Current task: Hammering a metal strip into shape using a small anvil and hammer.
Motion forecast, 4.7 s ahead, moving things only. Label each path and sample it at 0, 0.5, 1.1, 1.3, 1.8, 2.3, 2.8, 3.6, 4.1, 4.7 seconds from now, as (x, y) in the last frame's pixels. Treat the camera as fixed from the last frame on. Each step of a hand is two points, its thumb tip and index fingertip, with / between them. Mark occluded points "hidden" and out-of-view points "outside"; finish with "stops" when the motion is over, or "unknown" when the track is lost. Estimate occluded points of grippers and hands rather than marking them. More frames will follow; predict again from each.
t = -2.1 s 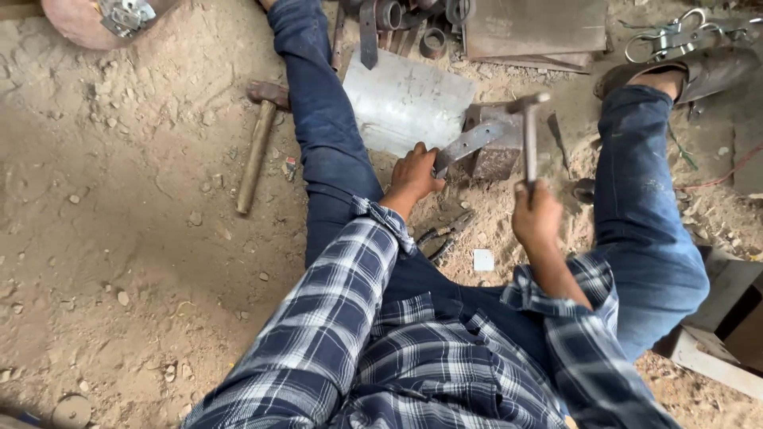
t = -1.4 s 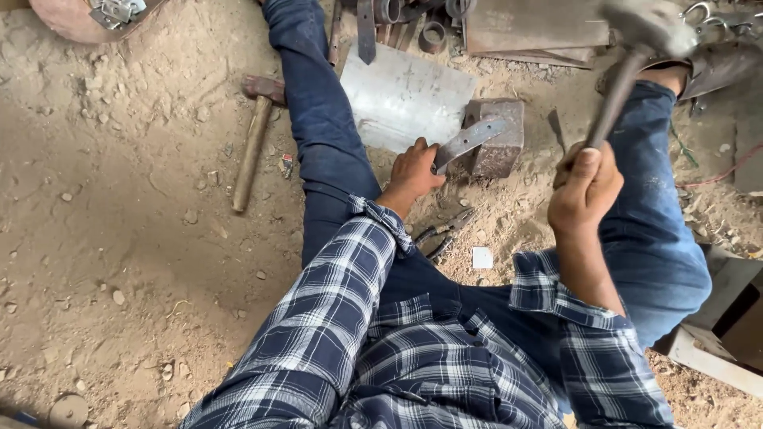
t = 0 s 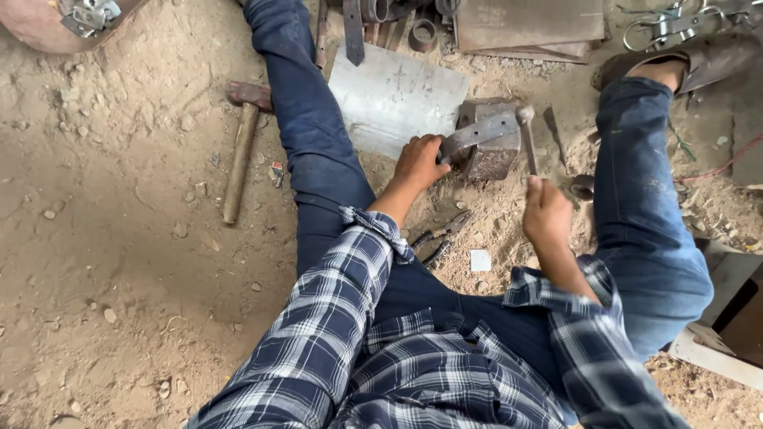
ball-peen hammer with metal handle: (529, 143) (537, 137) (552, 128) (548, 129) (681, 91) (585, 108) (514, 134) (539, 126) (528, 135) (526, 139)
curved metal strip with ring end: (475, 133) (472, 135) (473, 123) (473, 123) (472, 134) (470, 128) (462, 136) (464, 130) (456, 113) (414, 127)
left hand: (448, 168)/(443, 142) (446, 170)/(441, 144) (458, 166)/(451, 154) (457, 165)/(452, 153) (443, 165)/(439, 137) (443, 165)/(437, 143) (441, 167)/(435, 140) (439, 163)/(433, 140) (443, 144)/(442, 142) (394, 142)/(413, 153)
right hand: (538, 175)/(533, 197) (546, 169)/(541, 172) (547, 168)/(537, 192) (544, 168)/(537, 194) (646, 154)/(619, 172) (567, 160)/(552, 183) (523, 171)/(522, 197) (537, 169)/(537, 191) (535, 171)/(530, 197) (528, 174)/(531, 198)

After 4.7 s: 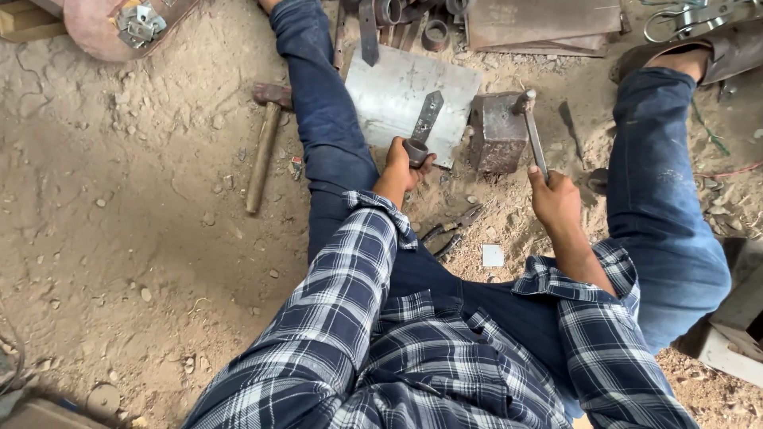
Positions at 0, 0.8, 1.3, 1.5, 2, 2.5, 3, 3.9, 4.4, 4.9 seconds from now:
curved metal strip with ring end: (424, 124) (427, 126) (428, 124) (428, 124) (428, 124) (426, 124) (426, 123) (439, 102) (488, 67) (487, 61)
left hand: (404, 139)/(424, 149) (400, 131)/(421, 148) (401, 132)/(421, 148) (400, 131)/(422, 149) (400, 129)/(422, 149) (401, 130)/(422, 150) (397, 130)/(423, 151) (430, 123)/(437, 129) (442, 95)/(478, 87) (450, 93)/(477, 81)
right hand: (535, 168)/(538, 193) (526, 171)/(535, 191) (526, 172)/(534, 193) (526, 175)/(532, 195) (524, 175)/(532, 193) (523, 175)/(529, 191) (521, 174)/(530, 190) (520, 173)/(527, 193) stops

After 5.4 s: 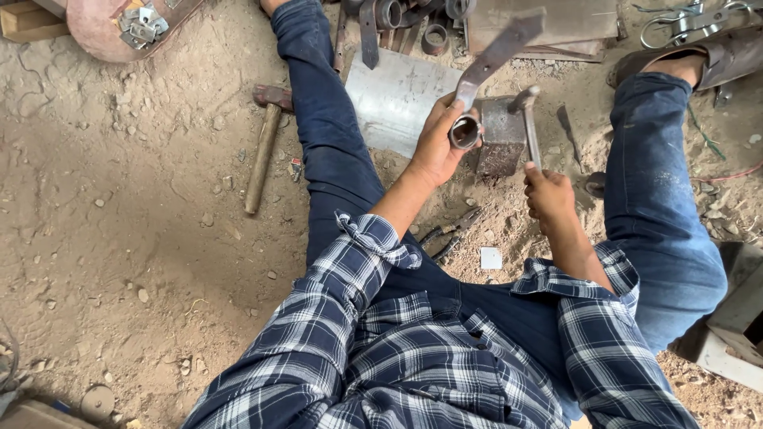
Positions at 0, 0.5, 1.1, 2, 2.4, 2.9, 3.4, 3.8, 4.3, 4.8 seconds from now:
ball-peen hammer with metal handle: (531, 129) (607, 107) (588, 117) (711, 218) (583, 143) (758, 200) (570, 144) (556, 146) (603, 137) (557, 141)
curved metal strip with ring end: (480, 72) (494, 128) (489, 128) (484, 127) (478, 120) (482, 122) (474, 122) (480, 127) (484, 131) (479, 126)
left hand: (455, 101)/(469, 95) (474, 146)/(466, 115) (471, 137)/(468, 131) (461, 127)/(454, 147) (454, 126)/(450, 145) (454, 125)/(446, 143) (453, 127)/(446, 144) (456, 136)/(449, 124) (463, 151)/(456, 128) (466, 143)/(455, 127)
right hand: (526, 166)/(526, 186) (587, 156)/(571, 177) (575, 162)/(560, 183) (640, 222)/(600, 206) (565, 181)/(553, 199) (706, 215)/(661, 202) (559, 187)/(554, 209) (548, 186)/(546, 211) (569, 184)/(558, 194) (554, 183)/(548, 203)

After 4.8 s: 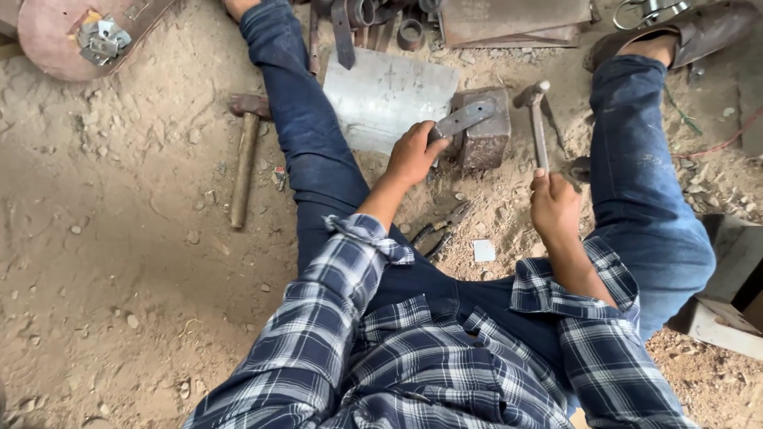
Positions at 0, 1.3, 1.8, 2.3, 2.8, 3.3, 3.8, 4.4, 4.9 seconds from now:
ball-peen hammer with metal handle: (538, 129) (533, 132) (643, 124) (594, 77) (521, 120) (524, 138) (519, 135) stops
curved metal strip with ring end: (459, 120) (482, 130) (477, 123) (476, 124) (476, 125) (422, 119) stops
left hand: (448, 139)/(436, 124) (483, 138)/(485, 146) (461, 136)/(454, 124) (460, 142)/(451, 128) (456, 141)/(450, 139) (416, 127)/(429, 136) (393, 133)/(415, 144) (387, 136)/(410, 148) (388, 136)/(410, 148)
right hand: (539, 171)/(535, 191) (551, 163)/(527, 188) (607, 174)/(580, 180) (585, 144)/(565, 165) (531, 169)/(524, 191) (527, 179)/(521, 200) (523, 177)/(520, 199) stops

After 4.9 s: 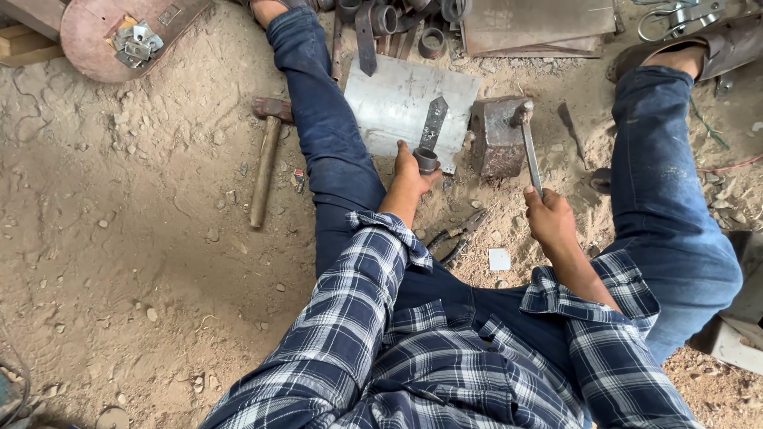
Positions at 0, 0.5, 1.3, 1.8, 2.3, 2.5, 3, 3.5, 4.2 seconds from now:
ball-peen hammer with metal handle: (529, 149) (528, 150) (528, 150) (527, 152) (526, 151) (526, 150) (526, 147) (516, 146) (512, 141)
curved metal strip with ring end: (433, 129) (431, 129) (431, 129) (431, 130) (431, 131) (430, 130) (435, 84) (449, 0) (449, 0)
left hand: (400, 142)/(422, 154) (413, 140)/(424, 152) (413, 139)/(424, 153) (413, 140)/(424, 153) (412, 140)/(423, 153) (412, 139)/(422, 154) (415, 94)/(426, 105) (413, 75)/(416, 83) (435, 164)/(432, 157)
right hand: (530, 188)/(528, 211) (522, 193)/(525, 212) (521, 193)/(525, 213) (520, 193)/(525, 214) (518, 193)/(524, 213) (518, 193)/(524, 213) (522, 189)/(526, 207) (513, 186)/(521, 205) (514, 189)/(522, 184)

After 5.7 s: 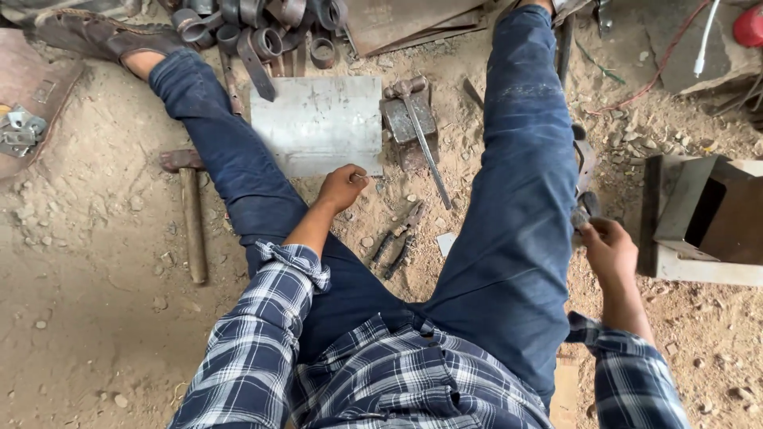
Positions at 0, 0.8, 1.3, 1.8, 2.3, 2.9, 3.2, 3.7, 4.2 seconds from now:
ball-peen hammer with metal handle: (421, 137) (421, 137) (421, 137) (421, 137) (421, 137) (421, 137) (421, 137) (411, 134) (483, 76)
curved metal strip with ring end: (583, 167) (579, 159) (590, 170) (574, 138) (374, 156) (383, 146) (394, 145) (379, 130) (382, 141)
left hand: (367, 180)/(364, 173) (367, 182)/(365, 174) (368, 174)/(364, 167) (362, 168)/(360, 162) (308, 145)/(309, 138) (370, 157)/(349, 117) (387, 168)/(382, 153) (359, 152)/(378, 162) (363, 145)/(382, 168)
right hand: (590, 225)/(596, 221) (571, 182)/(579, 181) (624, 173)/(616, 176) (595, 224)/(556, 183) (416, 174)/(403, 138) (419, 165)/(419, 123) (426, 154)/(450, 96) (419, 167)/(426, 154) (473, 132)/(461, 149)

